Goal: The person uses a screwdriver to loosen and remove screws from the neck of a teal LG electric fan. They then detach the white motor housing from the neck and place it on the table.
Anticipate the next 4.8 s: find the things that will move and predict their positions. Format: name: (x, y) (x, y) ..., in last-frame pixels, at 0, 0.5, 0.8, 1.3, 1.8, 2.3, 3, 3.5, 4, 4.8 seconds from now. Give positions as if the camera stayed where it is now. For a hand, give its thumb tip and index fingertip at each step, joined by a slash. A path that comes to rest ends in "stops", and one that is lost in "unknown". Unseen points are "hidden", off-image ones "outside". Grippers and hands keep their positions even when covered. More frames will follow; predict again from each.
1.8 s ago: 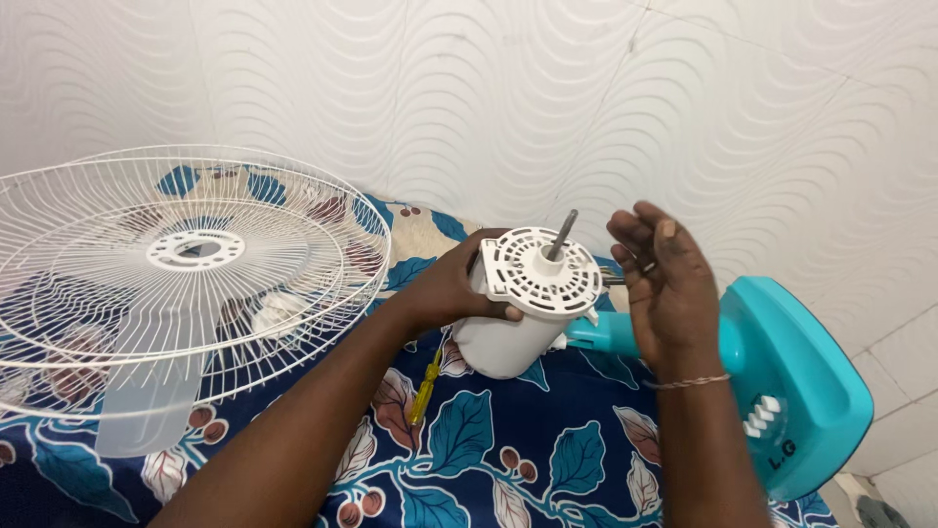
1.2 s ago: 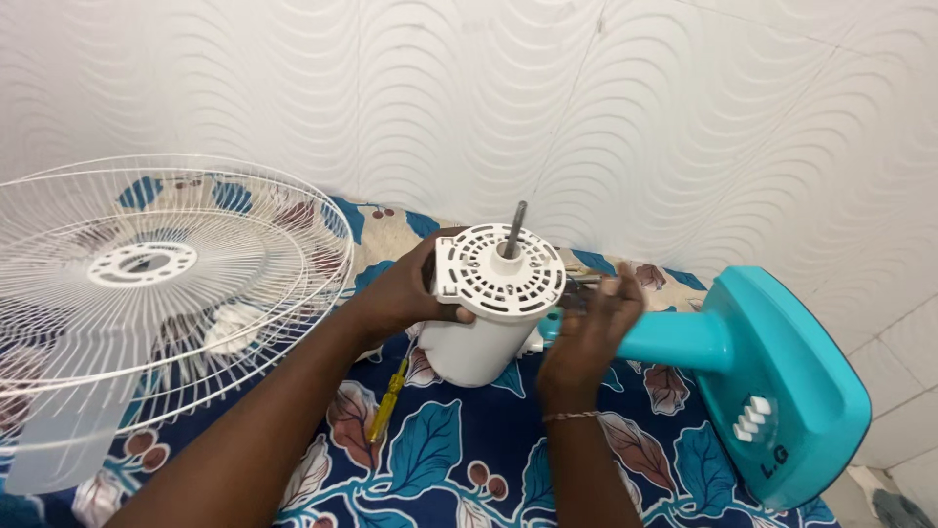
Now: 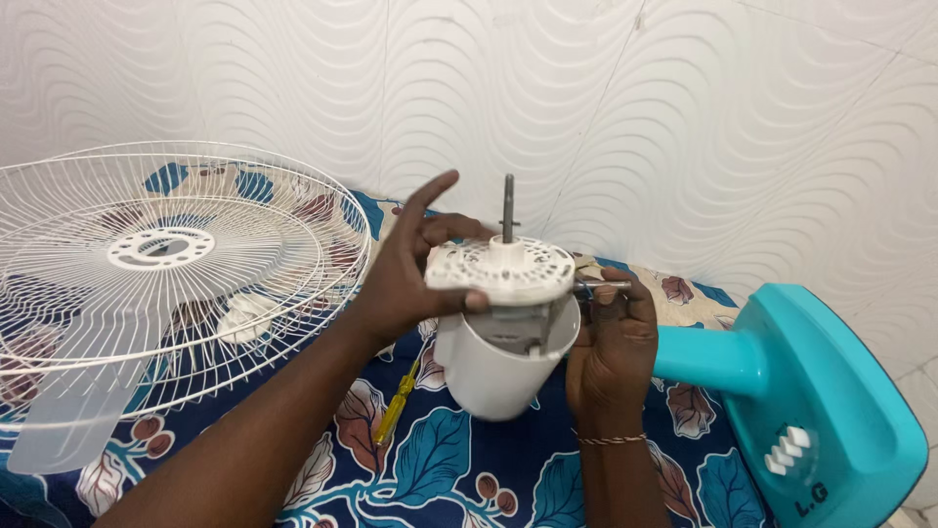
fan motor with white perforated front plate: (506, 286) (497, 285) (499, 283) (487, 274) (465, 244) (471, 236) (479, 261) (455, 222) (463, 234) (488, 255)
white plastic motor housing: (503, 364) (503, 364) (503, 364) (493, 358) (500, 332) (556, 280) (544, 289) (503, 285) (497, 299) (490, 325)
left hand: (485, 307)/(452, 179) (499, 309)/(504, 238) (496, 306)/(501, 238) (490, 302)/(490, 221) (450, 232)/(432, 174) (456, 217)/(436, 173) (467, 232)/(453, 214) (443, 220)/(431, 195) (468, 254)/(454, 199) (494, 316)/(482, 206)
right hand: (607, 290)/(606, 273) (587, 294)/(593, 277) (586, 300)/(596, 272) (479, 362)/(560, 258) (455, 364)/(574, 254) (489, 310)/(543, 268) (555, 288)/(618, 262) (479, 336)/(584, 257) (466, 354)/(559, 285) (463, 366)/(529, 289)

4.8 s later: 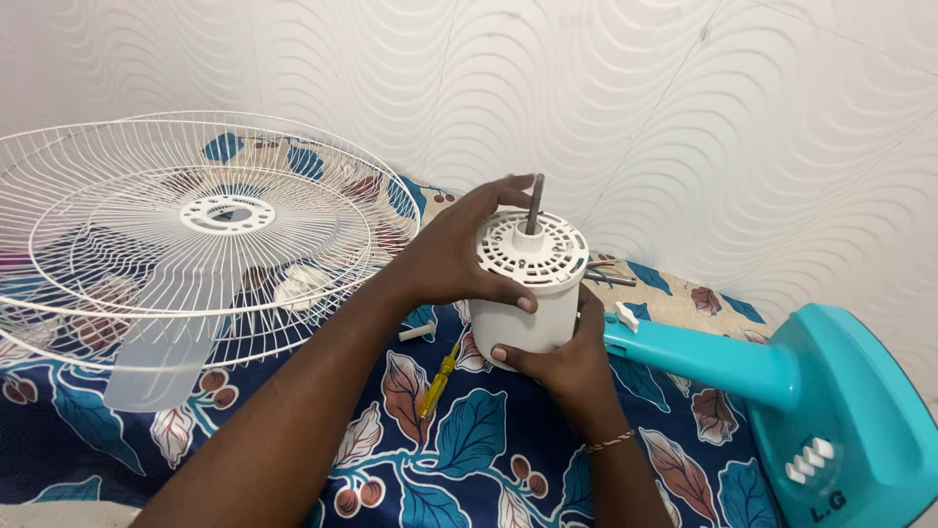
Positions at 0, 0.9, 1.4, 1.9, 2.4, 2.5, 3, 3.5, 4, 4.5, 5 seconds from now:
fan motor with white perforated front plate: (532, 251) (539, 251) (532, 248) (526, 245) (521, 245) (518, 243) (525, 247) (532, 244) (527, 250) (501, 238) (499, 242)
white plastic motor housing: (523, 317) (522, 315) (515, 315) (522, 312) (529, 300) (530, 299) (525, 291) (529, 289) (528, 299) (538, 316) (544, 377)
left hand: (534, 308)/(529, 204) (535, 284)/(521, 206) (543, 313)/(523, 208) (547, 292)/(509, 211) (537, 273)/(502, 217) (531, 264)/(503, 211) (506, 240)/(505, 230) (503, 226)/(505, 238) (507, 238)/(496, 233) (493, 222)/(499, 226) (467, 196)/(492, 214)
right hand: (497, 353)/(562, 286) (500, 349)/(549, 285) (479, 344)/(557, 290) (473, 340)/(575, 283) (476, 340)/(571, 279) (476, 340)/(575, 283) (480, 335)/(584, 278) (489, 326)/(582, 286) (495, 335)/(580, 280) (519, 353)/(587, 275) (588, 358)/(587, 345)

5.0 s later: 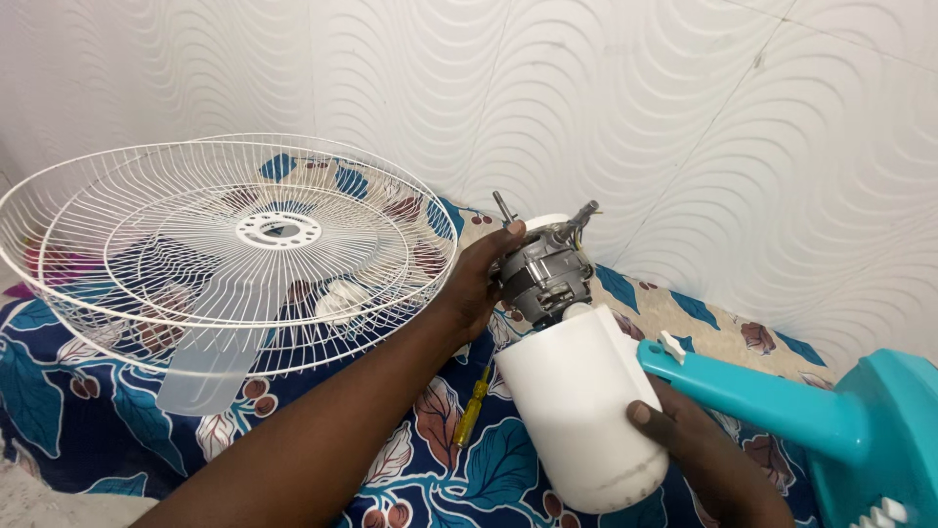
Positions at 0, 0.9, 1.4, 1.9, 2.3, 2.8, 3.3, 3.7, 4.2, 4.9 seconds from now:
fan motor with white perforated front plate: (542, 270) (537, 285) (542, 292) (550, 304) (555, 319) (560, 345) (578, 358) (587, 367) (600, 386) (601, 391)
white plastic motor housing: (583, 411) (644, 473) (751, 326) (670, 293) (666, 302) (665, 306) (666, 300) (678, 293) stops
left hand: (512, 225)/(535, 241) (505, 218)/(563, 240) (511, 223)/(568, 246) (533, 237)/(565, 260) (557, 260)/(568, 276) (573, 296)/(577, 308) (587, 363)/(588, 307) (587, 394)/(598, 321) (591, 433)/(587, 332) (607, 457)/(559, 305)
right hand: (631, 395)/(629, 380) (688, 419)/(704, 428) (815, 362)/(779, 332) (679, 332)/(708, 274) (685, 341)/(705, 285) (696, 341)/(706, 293) (721, 328)/(717, 309) (688, 327)/(682, 306) (714, 337)/(686, 320) (561, 387)/(598, 352)

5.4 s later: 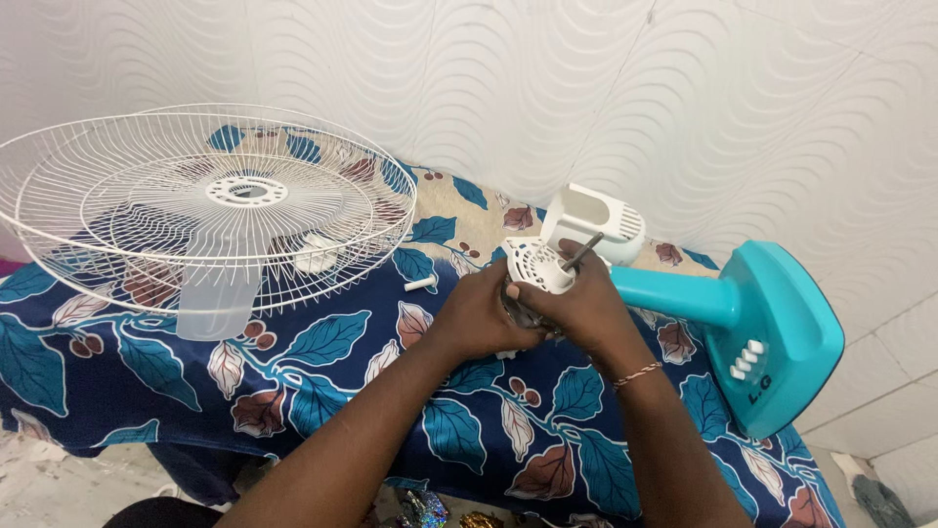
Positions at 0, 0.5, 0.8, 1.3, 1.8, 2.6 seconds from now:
fan motor with white perforated front plate: (536, 279) (535, 281) (532, 285) (528, 288) (516, 293) (535, 294)
yellow-handled screwdriver: (449, 325) (449, 325) (449, 325) (449, 325) (446, 281) (550, 216)
left hand: (545, 338)/(533, 270) (546, 340)/(533, 271) (546, 345)/(536, 277) (427, 315)/(433, 294) (440, 299)/(432, 283) (528, 224)/(528, 228)
right hand: (513, 292)/(564, 246) (514, 306)/(561, 244) (512, 307)/(563, 248) (515, 316)/(561, 244) (492, 320)/(546, 259) (495, 323)/(560, 232)

